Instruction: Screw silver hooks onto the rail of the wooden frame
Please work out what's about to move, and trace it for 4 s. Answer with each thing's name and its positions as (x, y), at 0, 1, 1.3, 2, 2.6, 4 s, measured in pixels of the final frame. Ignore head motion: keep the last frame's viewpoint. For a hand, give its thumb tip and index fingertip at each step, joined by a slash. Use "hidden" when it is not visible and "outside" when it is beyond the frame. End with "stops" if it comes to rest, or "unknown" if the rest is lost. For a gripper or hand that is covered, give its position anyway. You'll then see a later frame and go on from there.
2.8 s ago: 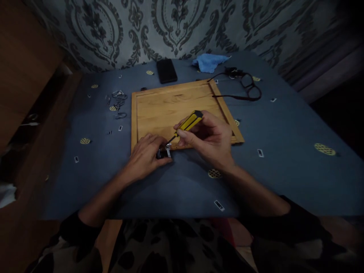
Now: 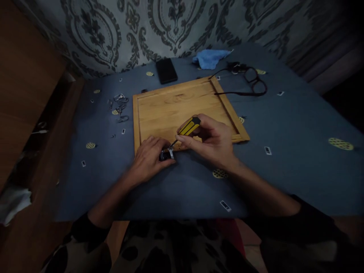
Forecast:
yellow and black screwdriver: (185, 130) (175, 128) (189, 122) (185, 127) (172, 131) (180, 128)
right hand: (171, 140)/(186, 137) (166, 136)/(170, 135) (171, 132)/(185, 130) (169, 137)/(184, 134) (160, 140)/(175, 140) (168, 136)/(177, 135)

